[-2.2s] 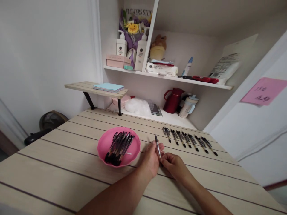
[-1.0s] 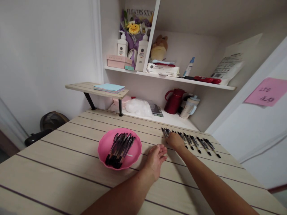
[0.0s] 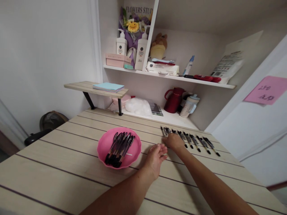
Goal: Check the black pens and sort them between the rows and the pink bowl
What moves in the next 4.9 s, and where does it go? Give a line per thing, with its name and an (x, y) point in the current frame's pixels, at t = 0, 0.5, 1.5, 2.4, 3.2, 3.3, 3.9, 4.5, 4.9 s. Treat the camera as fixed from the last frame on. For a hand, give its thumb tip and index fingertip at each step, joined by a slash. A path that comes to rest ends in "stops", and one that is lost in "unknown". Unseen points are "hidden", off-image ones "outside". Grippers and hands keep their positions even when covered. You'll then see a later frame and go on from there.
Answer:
black pen: hidden hidden hidden hidden hidden hidden (140, 157) (165, 176) (162, 173)
clear pen cap: hidden hidden hidden hidden hidden hidden (153, 149) (176, 165) (181, 144)
left hand: (159, 144)/(163, 146) (160, 145)/(163, 146) (167, 147)/(166, 147) (115, 136)/(113, 135) (101, 134)/(99, 137) (103, 139)/(101, 141) (144, 156)/(141, 154) (173, 171)/(172, 174) (168, 165)/(170, 164)
right hand: (165, 139)/(169, 140) (167, 139)/(169, 140) (172, 164)/(172, 169) (173, 165)/(172, 168) (173, 165)/(173, 169) (173, 165)/(173, 170) (172, 157)/(168, 164) (172, 149)/(170, 154) (181, 135)/(177, 137)

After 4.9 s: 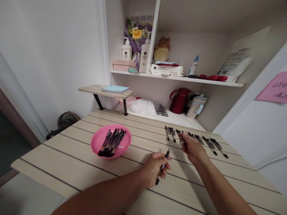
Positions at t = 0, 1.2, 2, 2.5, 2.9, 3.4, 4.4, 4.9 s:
black pen: (163, 167) (163, 159) (161, 157) (159, 162) (160, 161) stops
clear pen cap: (181, 141) (163, 128) stops
left hand: (168, 160)/(170, 160) (167, 157)/(170, 156) (166, 152)/(165, 152) (166, 151)/(166, 153) (165, 151)/(167, 154) stops
right hand: (182, 133)/(179, 136) (163, 123)/(162, 124) (167, 139)/(168, 144) (165, 142)/(164, 146) (166, 143)/(163, 145) (166, 143)/(164, 147) (167, 136)/(166, 135) (165, 134)/(166, 134)

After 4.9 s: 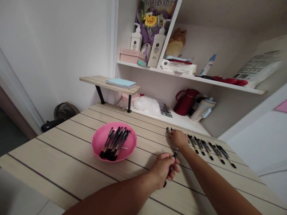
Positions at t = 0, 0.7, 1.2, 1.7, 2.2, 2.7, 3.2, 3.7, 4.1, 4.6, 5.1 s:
black pen: (171, 167) (171, 167) (161, 155) (162, 138) (165, 130) stops
black pen: hidden hidden hidden hidden hidden hidden hidden hidden hidden (121, 127) (175, 171)
clear pen cap: hidden hidden hidden hidden hidden hidden hidden hidden hidden (126, 119) (181, 158)
left hand: (174, 158)/(177, 163) (174, 158)/(177, 162) (162, 145)/(162, 146) (155, 140)/(157, 140) (160, 142)/(162, 143) (161, 144)/(163, 144) (161, 144)/(162, 143) (154, 139)/(153, 134) (115, 136)/(113, 136) (124, 134)/(119, 138) (183, 171)/(175, 163)
right hand: (170, 136)/(170, 136) (174, 139)/(174, 141) (168, 143)/(168, 151) (166, 149)/(165, 151) (168, 138)/(167, 136) (166, 139)/(167, 137) (168, 150)/(166, 150) (172, 188)/(168, 189) (173, 188)/(169, 188) (173, 189)/(172, 193) (186, 149)/(182, 155)

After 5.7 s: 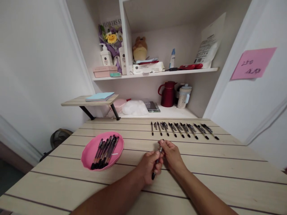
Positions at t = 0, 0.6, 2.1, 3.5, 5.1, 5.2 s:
black pen: (157, 162) (158, 165) (147, 147) stops
clear pen cap: (161, 149) (162, 152) (141, 123) (141, 126) stops
left hand: (161, 152)/(162, 156) (165, 155)/(161, 158) (146, 140)/(149, 138) stops
right hand: (161, 141)/(159, 145) (162, 141)/(159, 145) (150, 125)/(150, 123) (152, 124)/(154, 125) (146, 123)/(147, 130) (144, 127)/(145, 134)

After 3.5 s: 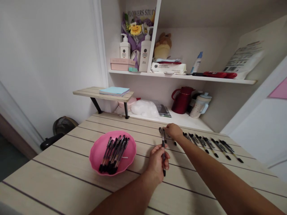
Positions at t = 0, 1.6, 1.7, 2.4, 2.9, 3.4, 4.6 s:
right hand: (165, 129)/(166, 131) (162, 128)/(161, 136) (161, 132)/(161, 140) (162, 135)/(161, 141) (162, 138)/(162, 143) (168, 130)/(168, 130) (165, 136)/(166, 137)

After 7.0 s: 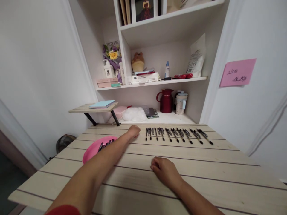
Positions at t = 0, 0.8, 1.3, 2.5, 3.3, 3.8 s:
black pen: hidden (100, 145) (148, 168) (144, 165) (141, 156) (140, 157)
clear pen cap: hidden (103, 141) (151, 154) (157, 145) (145, 136) (139, 131)
right hand: (154, 167)/(154, 170) (152, 166)/(154, 170) (149, 147)/(147, 151) (154, 140)/(155, 140) unknown

